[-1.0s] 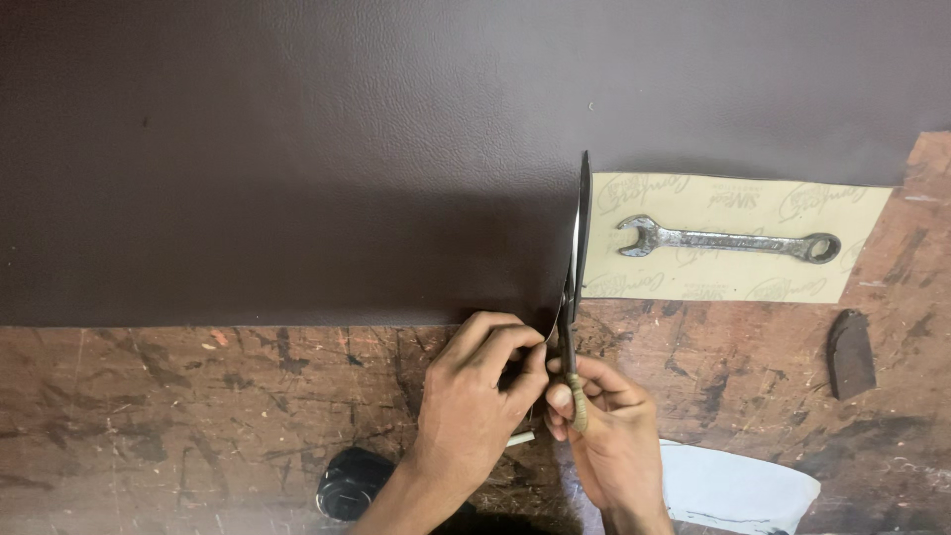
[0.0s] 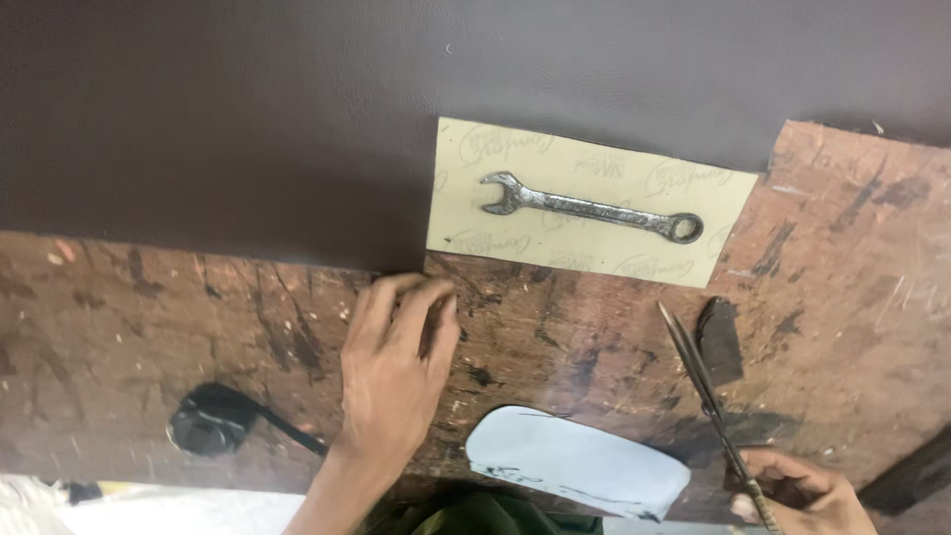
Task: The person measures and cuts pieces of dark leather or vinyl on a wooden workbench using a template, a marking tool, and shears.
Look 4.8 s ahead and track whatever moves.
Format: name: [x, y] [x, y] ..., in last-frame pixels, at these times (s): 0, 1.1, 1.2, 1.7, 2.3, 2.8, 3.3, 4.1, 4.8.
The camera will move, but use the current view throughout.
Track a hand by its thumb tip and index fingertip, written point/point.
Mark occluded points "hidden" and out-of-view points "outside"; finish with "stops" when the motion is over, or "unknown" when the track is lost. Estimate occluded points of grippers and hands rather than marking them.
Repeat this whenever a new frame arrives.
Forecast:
metal shears with wrapped handles: [712, 409] [707, 307] [705, 304] [708, 298] [712, 289] [705, 285] [705, 283] [689, 280] [686, 279]
left hand: [448, 306]/[442, 285] [502, 244]/[503, 242] [502, 239]/[504, 241] [483, 249]/[495, 265] [458, 260]/[482, 280] [487, 259]/[493, 271] [444, 292]/[459, 299] [499, 243]/[507, 268] [541, 221]/[546, 238]
right hand: [736, 500]/[736, 463] [787, 385]/[763, 348] [786, 385]/[758, 344] [795, 373]/[758, 338] [789, 346]/[766, 322] [778, 335]/[755, 313] [781, 345]/[758, 320] [766, 338]/[744, 316] [762, 337]/[742, 314]

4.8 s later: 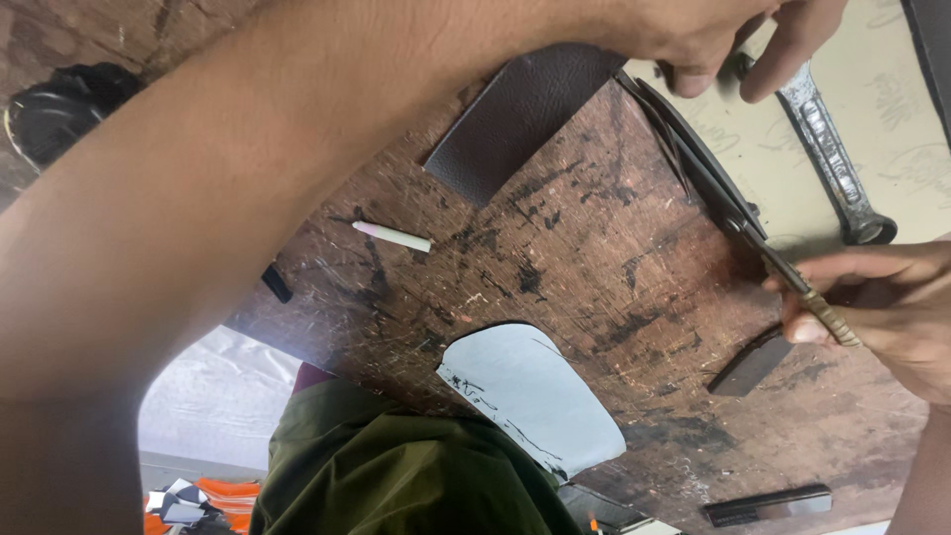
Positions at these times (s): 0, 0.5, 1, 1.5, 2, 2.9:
metal shears with wrapped handles: [744, 224] [729, 217] [726, 224] [735, 225] [737, 220] [605, 318]
left hand: [767, 42]/[735, 78] [770, 90]/[753, 96] [760, 100]/[754, 101] [770, 86]/[757, 97] [787, 61]/[765, 81] [760, 71]/[809, 17]
right hand: [791, 318]/[783, 286] [779, 308]/[768, 277] [772, 319]/[763, 287] [787, 319]/[772, 292] [793, 318]/[774, 284] [603, 380]/[647, 358]

